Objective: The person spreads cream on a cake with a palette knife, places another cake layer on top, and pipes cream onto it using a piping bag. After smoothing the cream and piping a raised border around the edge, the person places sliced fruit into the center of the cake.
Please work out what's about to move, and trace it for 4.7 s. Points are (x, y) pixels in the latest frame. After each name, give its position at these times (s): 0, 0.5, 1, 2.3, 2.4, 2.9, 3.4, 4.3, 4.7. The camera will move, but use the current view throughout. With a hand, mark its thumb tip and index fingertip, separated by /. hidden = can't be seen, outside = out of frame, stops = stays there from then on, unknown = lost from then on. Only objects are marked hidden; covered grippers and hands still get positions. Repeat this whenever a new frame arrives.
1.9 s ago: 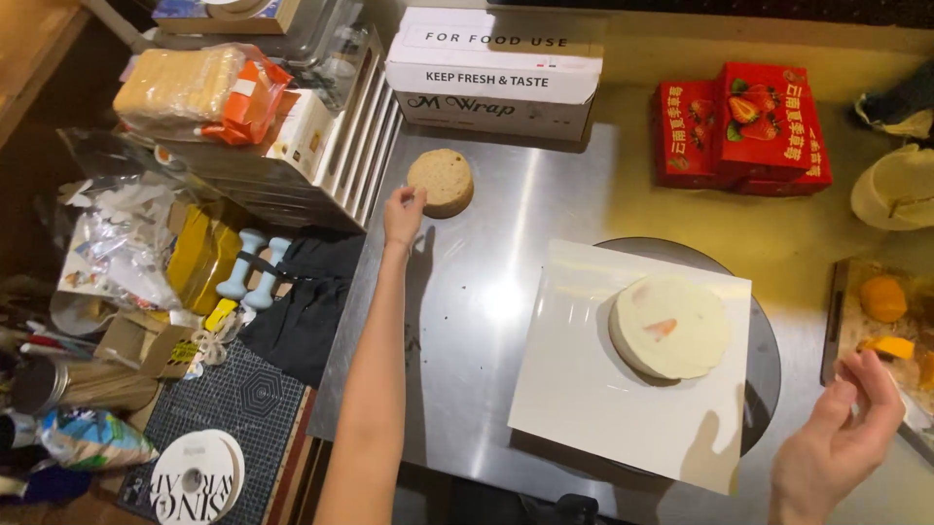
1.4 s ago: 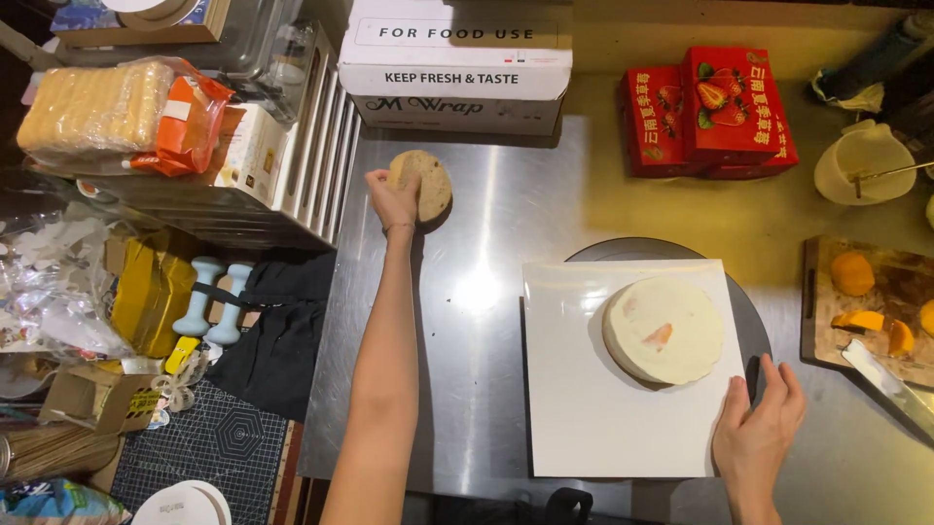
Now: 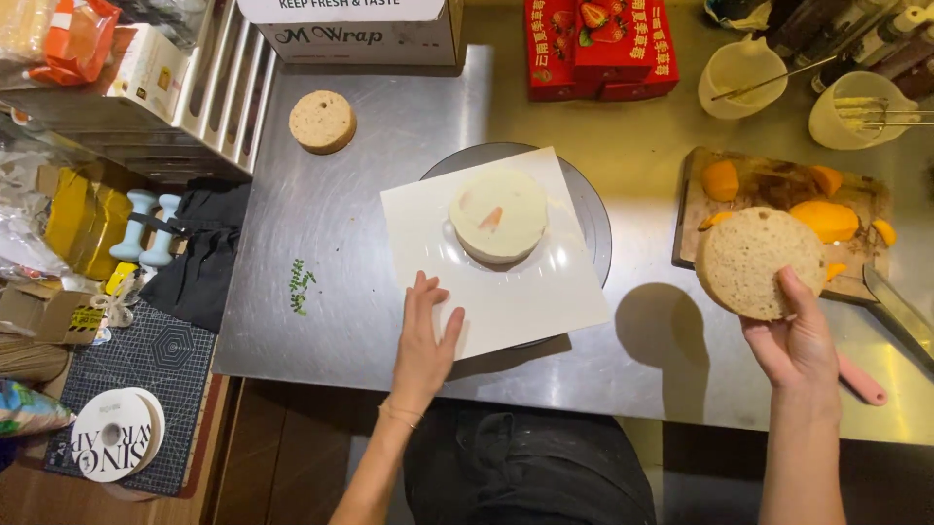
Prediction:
round sponge cake layer: (760, 262) (694, 209) (589, 204) (502, 210) (499, 213) (500, 225) (500, 225) (492, 238) (495, 234)
cream-covered cake base: (498, 216) (499, 220) (509, 273) stops
white square cake board: (495, 254) (512, 255) (518, 244) (518, 244) (518, 244) (519, 249) (521, 254) (536, 266) (536, 266)
left hand: (457, 313)/(443, 293) (516, 361)/(514, 323) (488, 227)/(489, 202) (477, 208)/(455, 206) (476, 216)/(454, 212) (429, 255)/(400, 235) (412, 240)/(412, 210) (466, 216)/(453, 200) (460, 223)/(444, 195)
right hand: (786, 271)/(780, 249) (716, 210)/(711, 188) (599, 186)/(573, 158) (529, 188)/(536, 176) (529, 190)/(536, 177) (542, 200)/(543, 184) (535, 181)/(532, 168) (501, 200)/(501, 183) (529, 199)/(531, 174)

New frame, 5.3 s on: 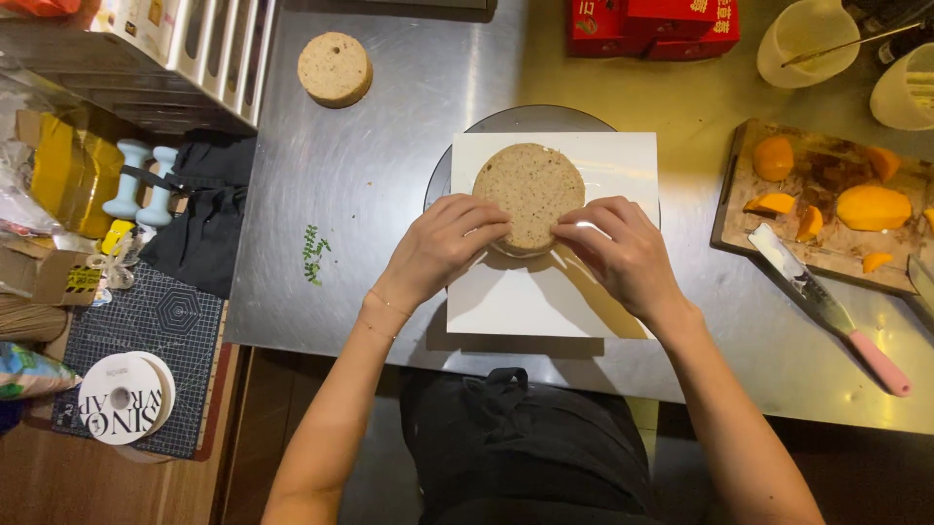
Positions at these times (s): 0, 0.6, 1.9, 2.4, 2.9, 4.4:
round sponge cake layer: (528, 194) (539, 194) (549, 192) (536, 189) (543, 172) (543, 172)
left hand: (485, 247)/(504, 227) (479, 228)/(506, 212) (496, 240)/(512, 221) (502, 254)/(512, 220) (507, 303)/(524, 216) (846, 349)/(830, 327)
right hand: (565, 245)/(560, 228) (561, 253)/(555, 233) (549, 253)/(545, 234) (552, 256)/(554, 227) (543, 254)/(573, 188) outside

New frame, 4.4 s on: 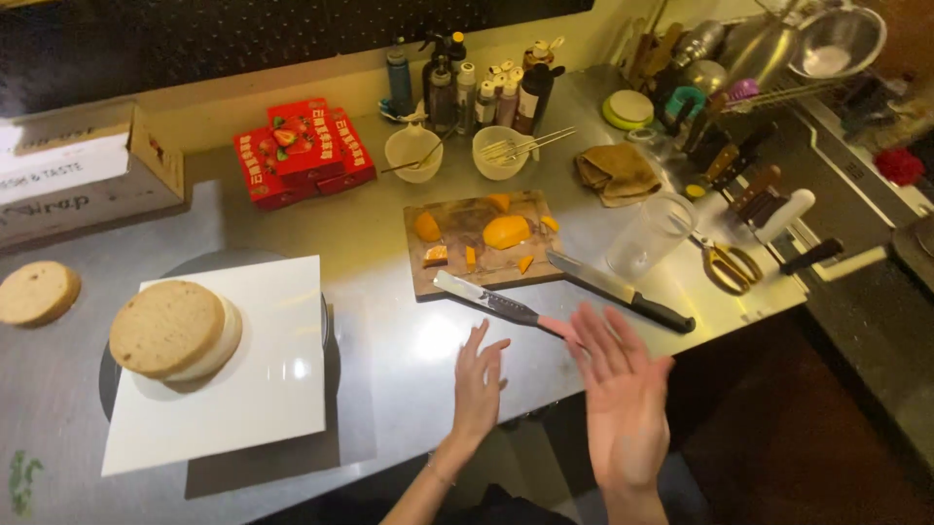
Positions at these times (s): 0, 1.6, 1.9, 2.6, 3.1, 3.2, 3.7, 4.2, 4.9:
piping bag of cream: hidden hidden hidden (474, 450) (427, 389) (377, 377) (278, 305) (430, 335) (523, 366)
steel fridge door: hidden outside outside outside (386, 484) (415, 478) hidden hidden hidden
left hand: (498, 350)/(508, 340) outside outside outside (413, 466)/(359, 495) (373, 467)/(311, 478) (250, 311)/(294, 253) (346, 293)/(468, 257) (453, 350)/(547, 308)
right hand: (649, 366)/(600, 326) (487, 392)/(489, 389) (446, 378)/(443, 378) (458, 432)/(438, 424) (481, 374)/(416, 361) (417, 354)/(352, 350) (354, 323)/(402, 237) (654, 304)/(597, 295) (636, 288)/(656, 238)

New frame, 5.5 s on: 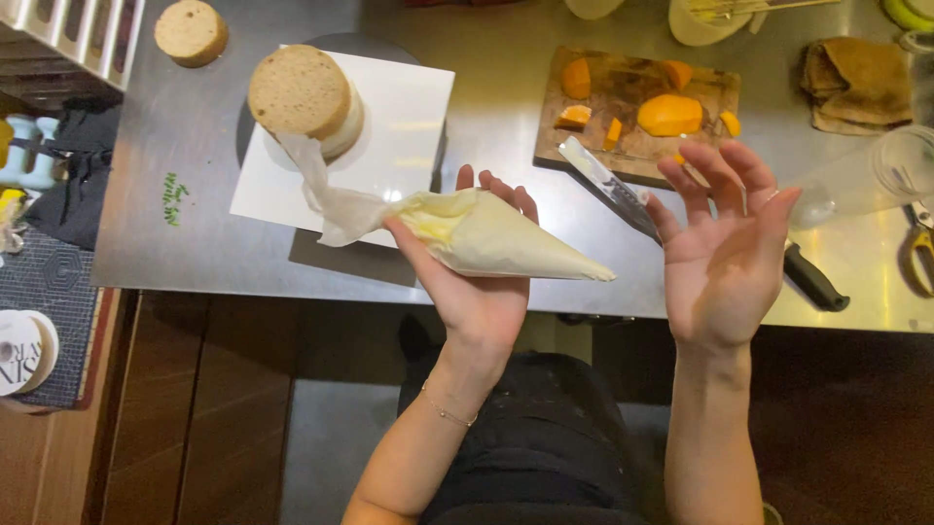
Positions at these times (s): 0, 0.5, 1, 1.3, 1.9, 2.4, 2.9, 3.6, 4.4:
piping bag of cream: (474, 236) (70, 252) outside (300, 30) outside outside (357, 1) (381, 22) (399, 50)
left hand: (382, 220)/(465, 172) outside (127, 26)/outside (168, 41)/outside outside outside (249, 160)/(248, 146) (258, 162)/(259, 149) (240, 170)/(309, 178)
right hand: (795, 199)/(726, 166) (340, 155)/(357, 141) (213, 92)/(229, 26) outside outside outside outside outside/(370, 2) (353, 45)/(350, 60)

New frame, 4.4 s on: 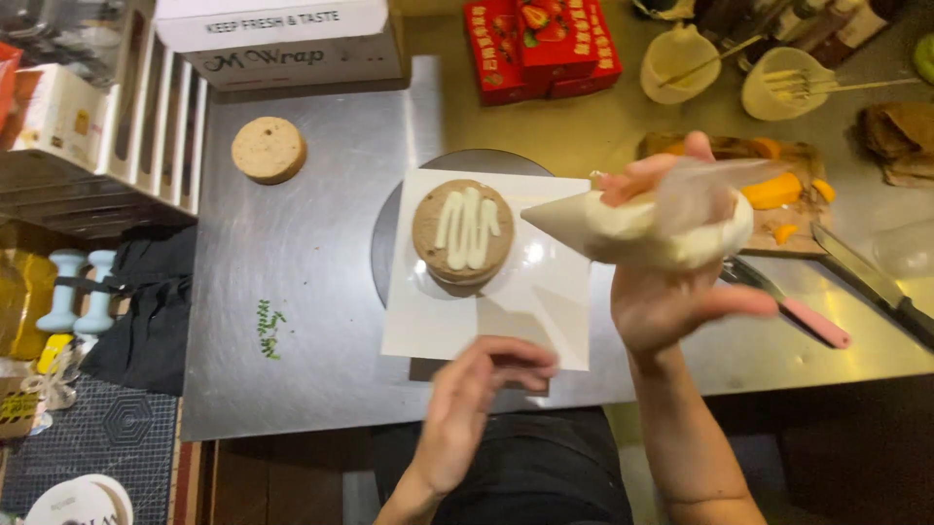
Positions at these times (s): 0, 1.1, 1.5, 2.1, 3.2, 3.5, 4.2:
white square cake board: (489, 270) (489, 270) (494, 264) (510, 236) (504, 225) (502, 240) (492, 264)
piping bag of cream: (642, 226) (612, 280) stops
pink-handled palette knife: (776, 295) (641, 237) (601, 223) (608, 328) (600, 257) (575, 263) (573, 185)
left hand: (461, 351)/(515, 340) (619, 381)/(614, 374) (457, 347)/(440, 318) (507, 386)/(503, 359) (428, 318)/(426, 291) (399, 284)/(388, 255) (430, 323)/(416, 307)
right hand: (674, 256)/(594, 239) (685, 268)/(664, 242) (616, 243)/(588, 218) (628, 355)/(600, 315) (615, 283)/(590, 250) (593, 285)/(560, 257) (591, 201)/(566, 184)

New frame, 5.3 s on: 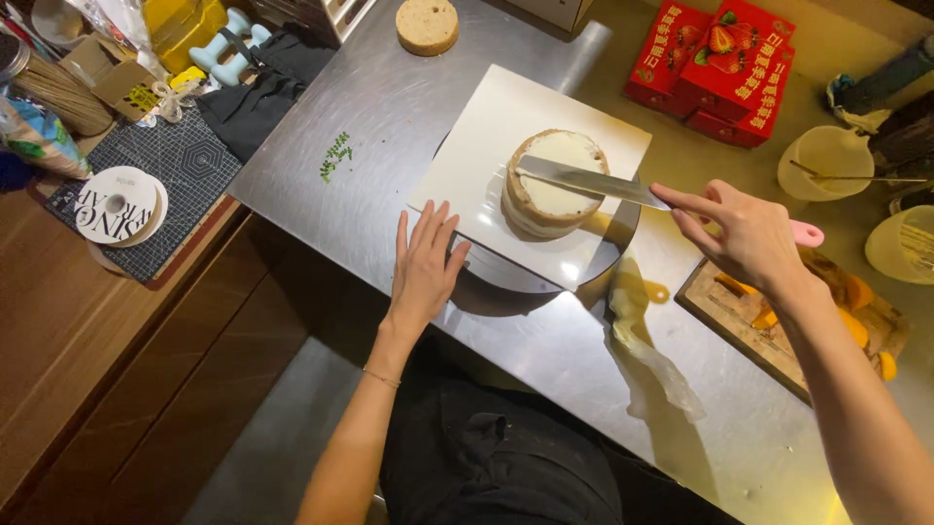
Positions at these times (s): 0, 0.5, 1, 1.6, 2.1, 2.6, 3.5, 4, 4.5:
white square cake board: (531, 176) (540, 184) (550, 195) stops
round grey cake turntable: (536, 198) (522, 195) (533, 187) (545, 182) stops
piping bag of cream: (629, 303) (629, 303) (629, 303) (629, 303) (629, 303) (645, 285) (644, 259) (601, 105) (621, 160)
pink-handled palette knife: (664, 198) (696, 228) (624, 200) (743, 273) (747, 375) (766, 392) (777, 386) stops
left hand: (467, 245)/(456, 222) (425, 241)/(425, 225) (426, 237)/(441, 232) (366, 203)/(415, 204) (445, 298)/(456, 297) (661, 297)/(620, 256) (757, 74)/(738, 135) (614, 220)/(620, 173) (421, 234)/(464, 253)
right hand: (678, 216)/(657, 192) (705, 248)/(685, 214) (633, 217)/(616, 190) (760, 299)/(748, 281) (730, 395)/(760, 389) (741, 405)/(764, 394) (670, 217)/(627, 209) (709, 137)/(692, 138) (726, 147)/(675, 194)

